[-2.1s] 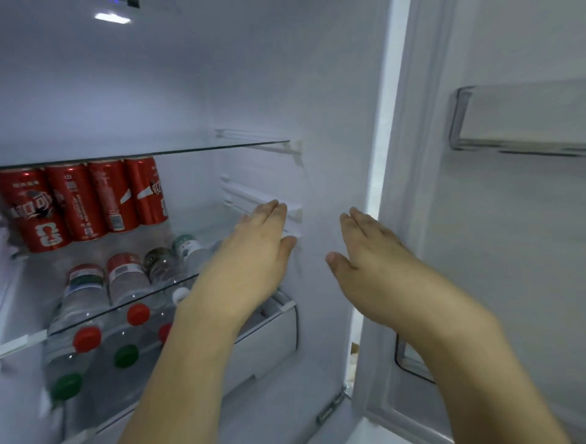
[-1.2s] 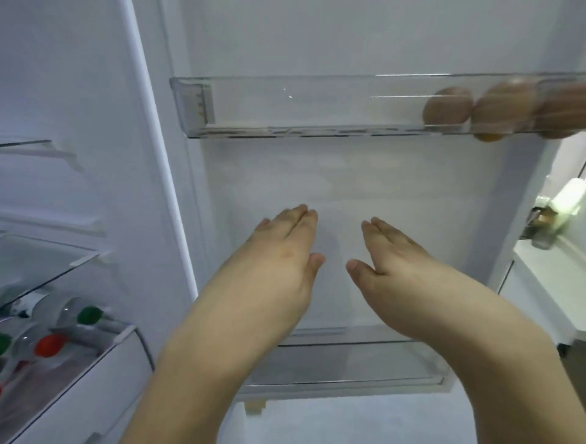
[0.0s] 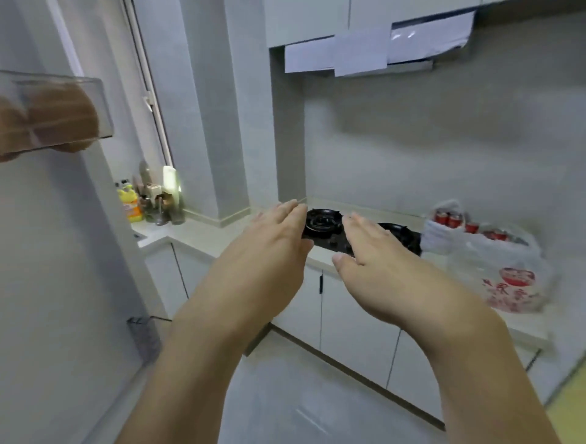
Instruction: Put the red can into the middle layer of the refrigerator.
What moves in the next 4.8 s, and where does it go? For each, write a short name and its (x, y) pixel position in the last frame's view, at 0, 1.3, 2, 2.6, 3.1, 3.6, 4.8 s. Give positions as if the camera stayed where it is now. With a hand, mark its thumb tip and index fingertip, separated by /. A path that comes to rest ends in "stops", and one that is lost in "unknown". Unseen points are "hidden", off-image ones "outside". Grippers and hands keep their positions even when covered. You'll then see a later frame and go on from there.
red soda can: (441, 218) (441, 218) (441, 218) (441, 218) (441, 218) (442, 214) (438, 190)
red soda can: (455, 221) (455, 221) (455, 221) (455, 221) (455, 221) (453, 217) (460, 190)
left hand: (315, 225)/(315, 189) (421, 177)/(425, 160) (447, 165)/(449, 153) (437, 168)/(438, 159) (442, 183)/(444, 179) (443, 207)/(446, 205) (444, 186)/(436, 180)
right hand: (340, 243)/(344, 205) (447, 190)/(455, 173) (470, 171)/(475, 161) (459, 174)/(464, 168) (457, 190)/(457, 187) (455, 214)/(455, 210) (460, 185)/(468, 182)

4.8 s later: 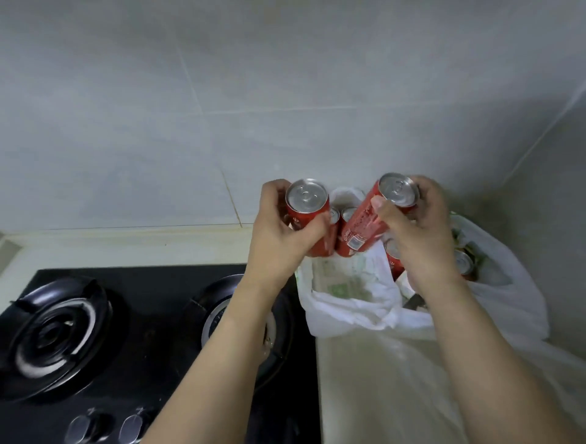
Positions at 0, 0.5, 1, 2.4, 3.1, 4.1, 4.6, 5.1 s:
red soda can: (311, 218) (241, 253) (169, 320) hidden hidden hidden hidden hidden
red soda can: (376, 213) (391, 235) (353, 290) hidden hidden hidden hidden hidden
left hand: (329, 215)/(299, 192) (265, 196)/(197, 159) (191, 240)/(116, 218) unknown
right hand: (375, 198)/(398, 183) (436, 142)/(443, 143) (372, 139)/(359, 153) unknown

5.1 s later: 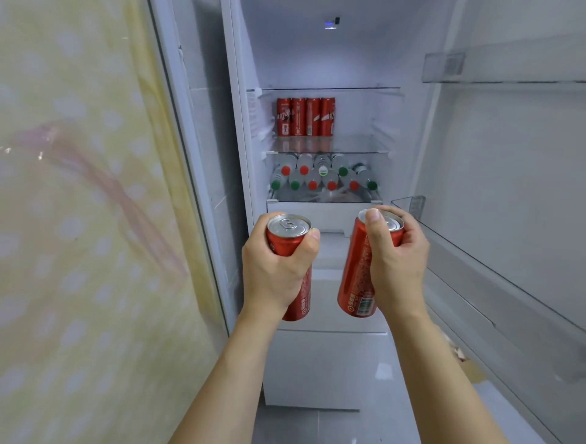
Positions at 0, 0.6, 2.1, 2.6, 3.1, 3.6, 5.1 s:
red soda can: (291, 265) (278, 194) (317, 125) (327, 122) (334, 120) (336, 117) (341, 117)
red soda can: (369, 263) (325, 193) (346, 124) (356, 122) stops
left hand: (315, 230)/(299, 224) (295, 170)/(286, 169) (328, 103)/(321, 103) (337, 103)/(325, 101) (344, 102)/(334, 102) (343, 107)/(328, 100) (341, 131)/(345, 107)
right hand: (371, 211)/(369, 213) (326, 159)/(331, 163) (344, 96)/(347, 103) (357, 97)/(360, 103) (359, 98)/(361, 104) (359, 99)/(361, 101) (355, 121)/(362, 112)

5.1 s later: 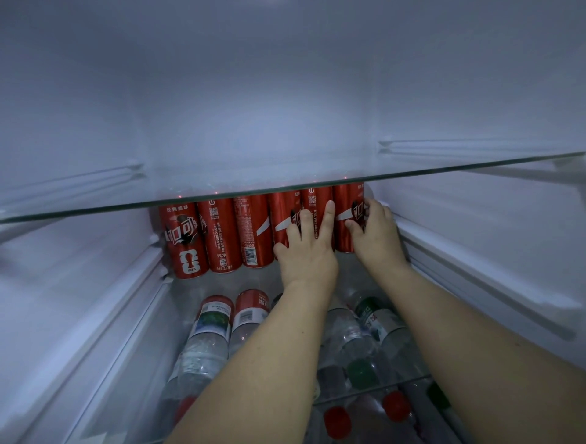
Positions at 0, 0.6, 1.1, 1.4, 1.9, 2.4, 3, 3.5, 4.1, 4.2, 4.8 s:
left hand: (323, 245)/(326, 196) (328, 243)/(322, 202) (318, 262)/(293, 214) (326, 340)/(281, 264) (393, 373)/(321, 255) outside/(488, 296) unknown
right hand: (349, 220)/(358, 198) (346, 235)/(358, 210) (365, 289)/(379, 230) (416, 353)/(425, 268) outside/(503, 316) outside unknown

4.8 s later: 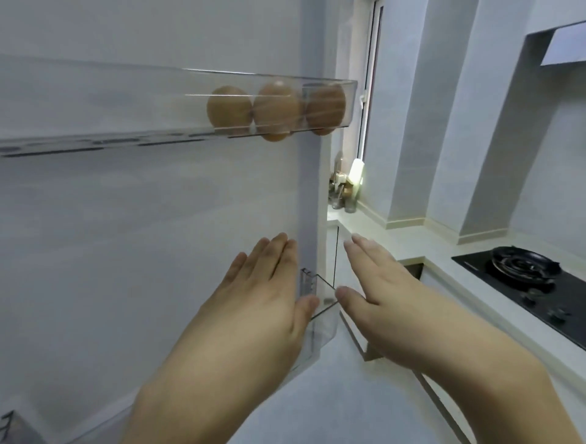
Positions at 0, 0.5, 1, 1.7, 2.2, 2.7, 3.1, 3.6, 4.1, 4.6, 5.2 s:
left hand: (318, 281)/(295, 219) (480, 297)/(469, 228) outside outside outside outside outside outside outside outside outside
right hand: (335, 273)/(343, 222) (531, 316)/(553, 260) outside outside outside outside outside outside outside outside outside

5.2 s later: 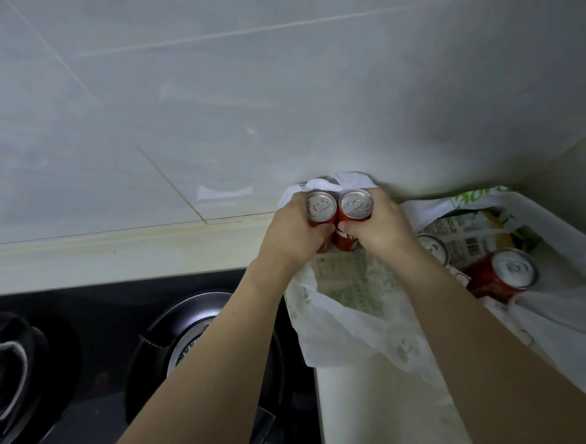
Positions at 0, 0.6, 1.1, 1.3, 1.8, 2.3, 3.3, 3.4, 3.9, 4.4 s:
red soda can: (320, 220) (304, 247) hidden hidden hidden hidden hidden hidden hidden hidden
red soda can: (352, 220) (397, 242) hidden hidden hidden hidden hidden hidden hidden hidden
left hand: (329, 226)/(328, 203) (321, 263)/(290, 221) unknown
right hand: (337, 226)/(351, 194) (384, 259)/(411, 202) unknown

